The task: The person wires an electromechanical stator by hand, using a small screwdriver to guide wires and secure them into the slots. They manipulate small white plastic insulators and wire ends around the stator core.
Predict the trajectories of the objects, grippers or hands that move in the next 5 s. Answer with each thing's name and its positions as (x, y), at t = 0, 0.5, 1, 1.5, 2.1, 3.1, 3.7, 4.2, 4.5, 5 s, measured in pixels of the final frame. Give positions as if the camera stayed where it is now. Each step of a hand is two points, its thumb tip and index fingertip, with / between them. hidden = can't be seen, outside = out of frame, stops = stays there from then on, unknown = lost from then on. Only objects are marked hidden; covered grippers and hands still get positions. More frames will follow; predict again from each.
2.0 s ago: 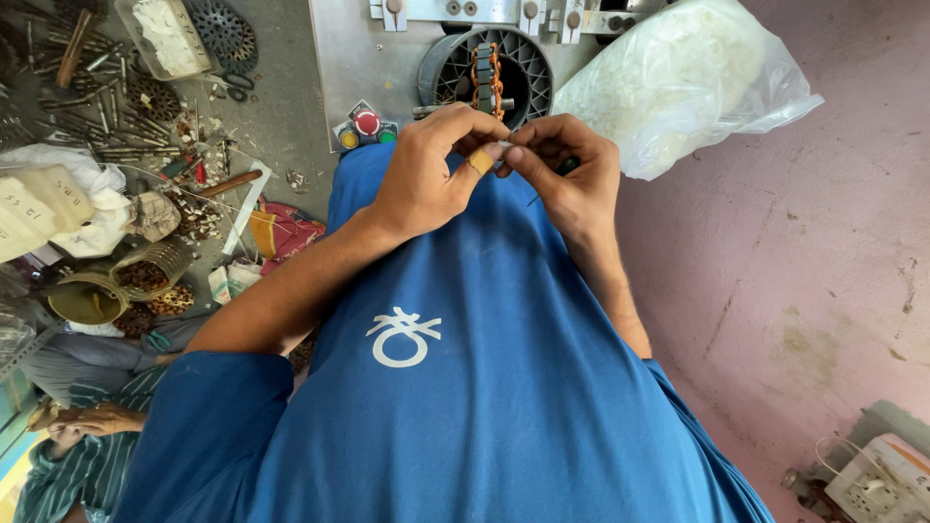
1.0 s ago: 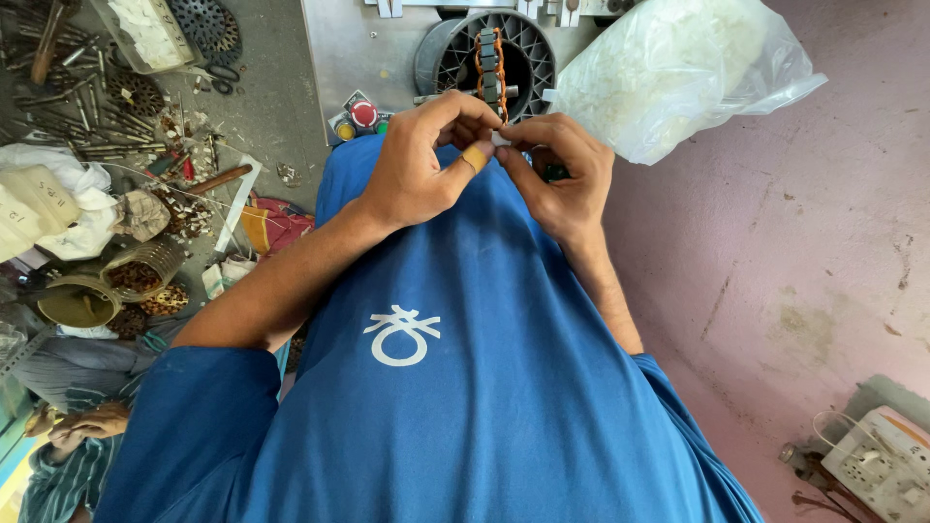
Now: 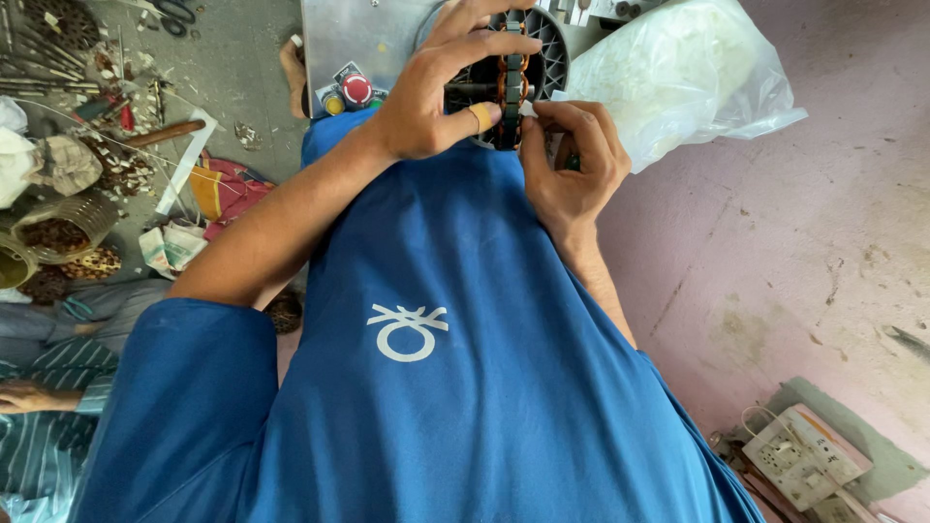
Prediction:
copper-wound stator: (511, 84) (518, 91) (516, 89) (515, 92) (516, 92) (519, 99) (525, 99) stops
green-handled screwdriver: (570, 160) (561, 163) hidden hidden (596, 87) (589, 92) (638, 104) (618, 109) stops
left hand: (490, 116)/(534, 49) (512, 109)/(540, 81) (521, 95)/(540, 78) (522, 105)/(537, 81) (510, 117)/(542, 75) (509, 130)/(546, 72) (499, 105)/(541, 72) (508, 91)/(538, 58) stops
right hand: (532, 114)/(541, 103) (535, 110)/(545, 106) (536, 112)/(540, 98) (542, 110)/(544, 99) (542, 105)/(549, 91) (534, 111)/(547, 97) (661, 105)/(690, 83) (585, 106)/(676, 96) (583, 104)/(669, 94) (586, 105)/(676, 84)

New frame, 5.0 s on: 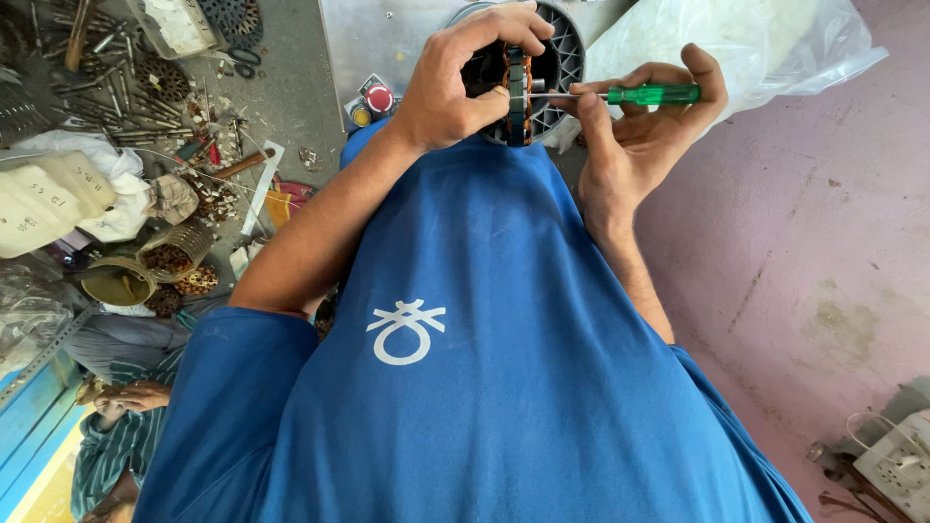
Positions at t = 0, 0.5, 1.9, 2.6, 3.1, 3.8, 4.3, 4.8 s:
copper-wound stator: (517, 93) (519, 92) (525, 86) (525, 89) (531, 89) (536, 87) (552, 87) (546, 59)
green-handled screwdriver: (626, 96) (629, 97) (609, 137) (577, 150) (632, 99) (635, 109) (626, 105) (639, 158)
small white plastic insulator: (579, 87) (579, 87) (579, 87) (579, 87) hidden hidden (598, 87) (594, 122)
left hand: (504, 89)/(529, 52) (504, 92)/(533, 52) (543, 147)/(554, 41) (517, 105)/(538, 69) (520, 92)/(545, 63) (526, 94)/(548, 65) (531, 84)/(560, 53) (584, 129)/(589, 106)
right hand: (590, 91)/(688, 54) (592, 96)/(688, 62) (573, 123)/(664, 131) (558, 126)/(606, 168) (600, 90)/(677, 88) (603, 100)/(677, 107) (597, 85)/(610, 80) (600, 122)/(610, 117)

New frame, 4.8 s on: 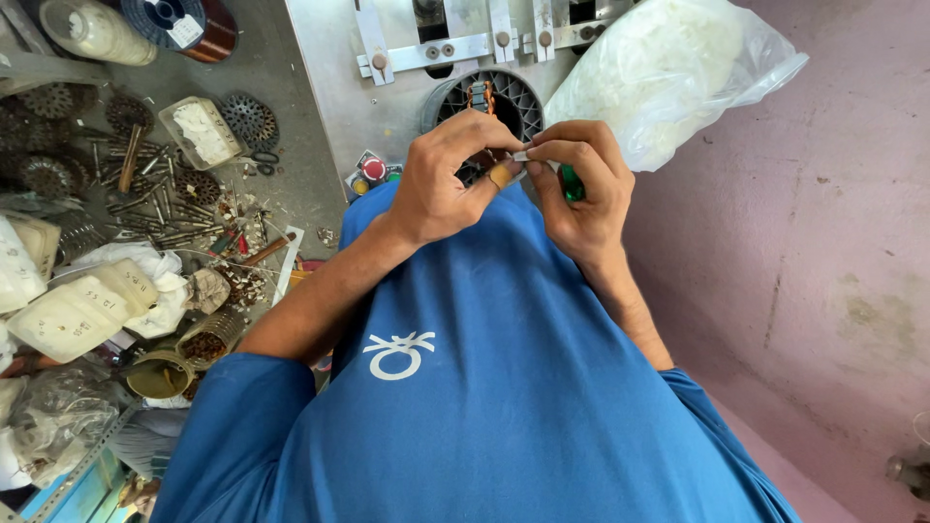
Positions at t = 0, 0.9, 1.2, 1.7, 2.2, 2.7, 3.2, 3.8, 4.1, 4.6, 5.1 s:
copper-wound stator: (481, 110) (481, 110) (481, 110) (468, 133) (465, 133) (466, 135) (455, 138) (458, 145) stops
green-handled screwdriver: (570, 180) (545, 182) (529, 174) (519, 175) (507, 178) (509, 176) (506, 172) (522, 143) (533, 138) (526, 130) (519, 129)
small white plastic insulator: (520, 155) (502, 162) (495, 147) (489, 140) (489, 143) (489, 145) (488, 151) (490, 149) (494, 152) (495, 157) hidden
left hand: (518, 164)/(515, 144) (496, 163)/(490, 149) (476, 161)/(478, 123) (468, 148)/(491, 119) (474, 155)/(488, 124) (476, 142)/(492, 125) (467, 152)/(487, 128) (471, 146)/(484, 127) (466, 162)/(482, 126) (467, 167)/(485, 122) (466, 169)/(487, 117)
right hand: (533, 156)/(536, 151) (505, 164)/(513, 153) (495, 154)/(502, 141) (489, 146)/(496, 138) (489, 147)/(495, 142) (489, 147)/(493, 140) (484, 151)/(486, 144) (485, 152)/(494, 140) (491, 153)/(496, 139) (489, 150)/(498, 141) (479, 149)/(494, 139)

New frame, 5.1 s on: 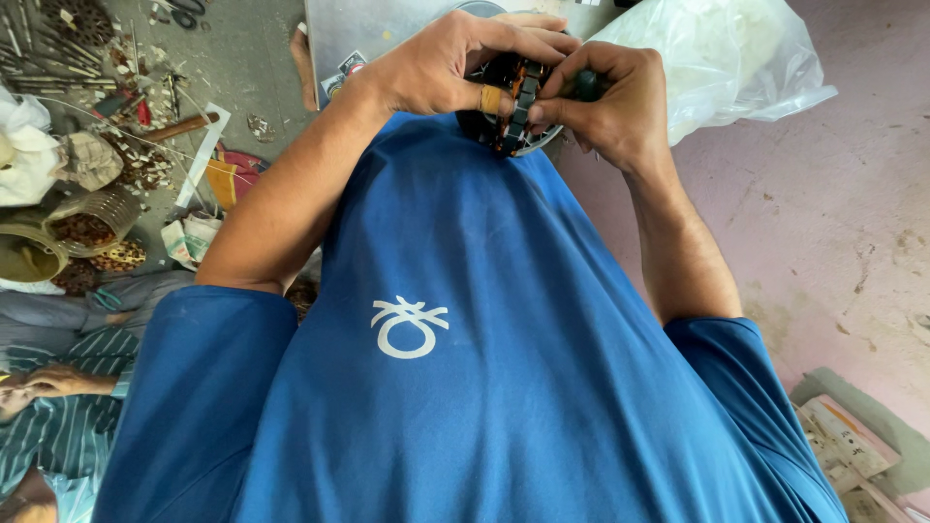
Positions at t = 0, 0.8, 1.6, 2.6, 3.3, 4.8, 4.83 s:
copper-wound stator: (520, 102) (521, 98) (522, 82) (526, 87) (524, 95) (539, 94) (540, 93)
green-handled screwdriver: (584, 87) (586, 90) (638, 110) (644, 133) (621, 143) (738, 145) (739, 141)
left hand: (511, 120)/(556, 63) (507, 127)/(561, 61) (543, 133)/(550, 54) (528, 142)/(586, 25) (523, 104)/(553, 74) (550, 90)/(577, 58) (550, 89)/(579, 57)
right hand: (529, 100)/(551, 92) (534, 100)/(552, 96) (668, 92)/(676, 77) (605, 119)/(708, 119) (582, 123)/(643, 158) (760, 109)/(762, 94) (741, 117)/(738, 103)

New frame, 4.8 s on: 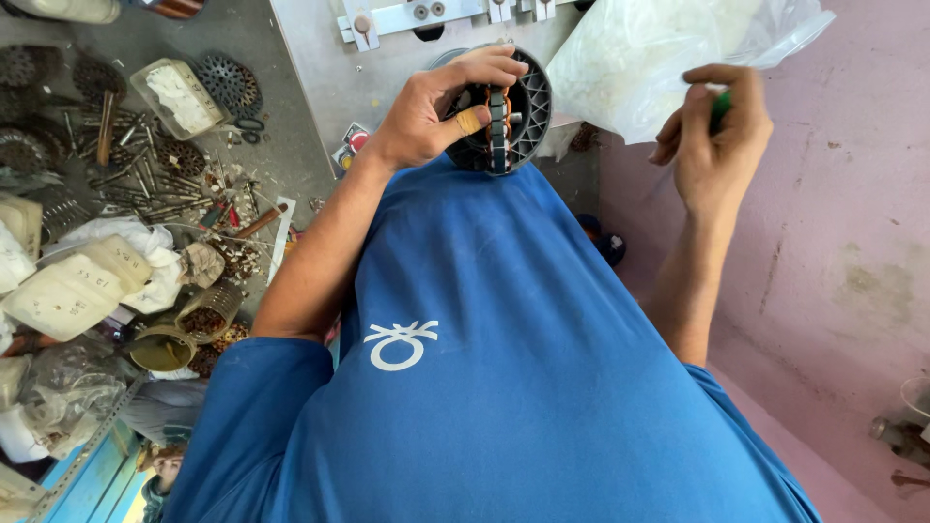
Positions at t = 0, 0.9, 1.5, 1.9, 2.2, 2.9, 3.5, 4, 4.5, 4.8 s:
copper-wound stator: (498, 121) (504, 125) (524, 120) (505, 91) (505, 91) (505, 91) (504, 106) (504, 121) stops
green-handled screwdriver: (706, 119) (678, 151) (744, 150) (674, 194) (626, 188) (581, 166) (565, 164) (552, 164) (543, 154) (542, 143)
small white plastic insulator: hidden hidden (705, 130) (624, 147) (570, 151) (520, 144) (524, 116) (516, 117) (509, 117) (511, 129)
left hand: (494, 117)/(511, 84) (504, 117)/(526, 84) (537, 120)/(557, 98) (607, 165)/(621, 136) (562, 149)/(563, 140) (512, 150)/(512, 131) (492, 126)/(501, 82) (490, 131)/(513, 98) (497, 122)/(514, 96) (500, 130)/(514, 101)
right hand: (700, 96)/(693, 84) (658, 108)/(653, 91) (722, 116)/(727, 113) (631, 152)/(642, 148) (573, 154)/(589, 146) (530, 143)/(535, 133) (525, 125)/(535, 109) (520, 125)/(529, 117) (516, 128)/(515, 122) (517, 137)/(518, 123)

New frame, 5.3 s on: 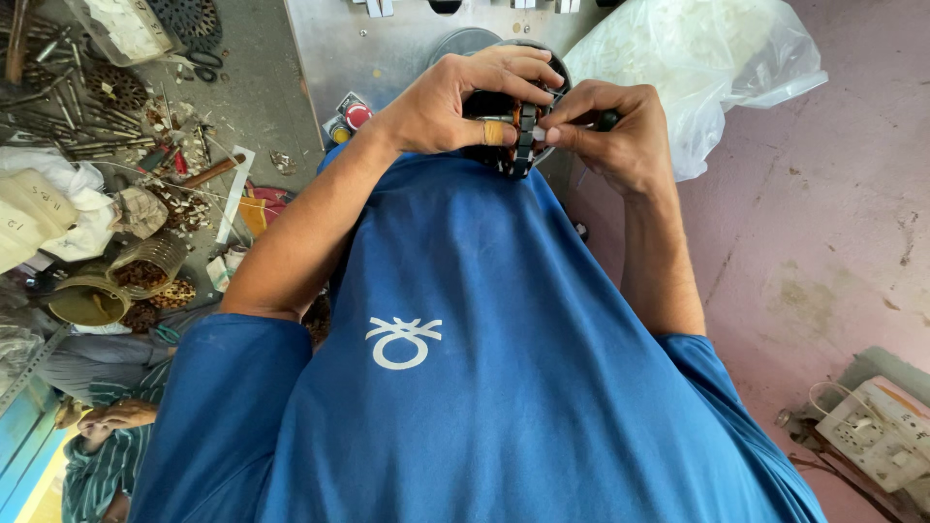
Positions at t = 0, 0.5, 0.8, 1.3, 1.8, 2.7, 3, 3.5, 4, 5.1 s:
copper-wound stator: (525, 126) (519, 132) (517, 132) (520, 133) (517, 117) (526, 101) stops
green-handled screwdriver: (606, 121) (593, 119) (588, 115) (592, 119) (631, 110) (597, 174) (577, 177) (596, 120) (630, 97) (701, 106)
left hand: (513, 145)/(544, 104) (510, 152)/(538, 107) (511, 153)/(539, 107) (506, 136)/(539, 103) (516, 100)/(550, 57) (512, 120)/(561, 65) (521, 119)/(551, 93) (521, 115)/(553, 90) (534, 114)/(559, 92) (526, 100)/(556, 53)
right hand: (544, 136)/(551, 121) (533, 135)/(542, 124) (530, 132)/(540, 121) (533, 136)/(544, 120) (645, 107)/(665, 90) (566, 154)/(638, 189) (557, 154)/(604, 204) (565, 115)/(625, 112) (597, 87)/(670, 68) (682, 88)/(696, 81)

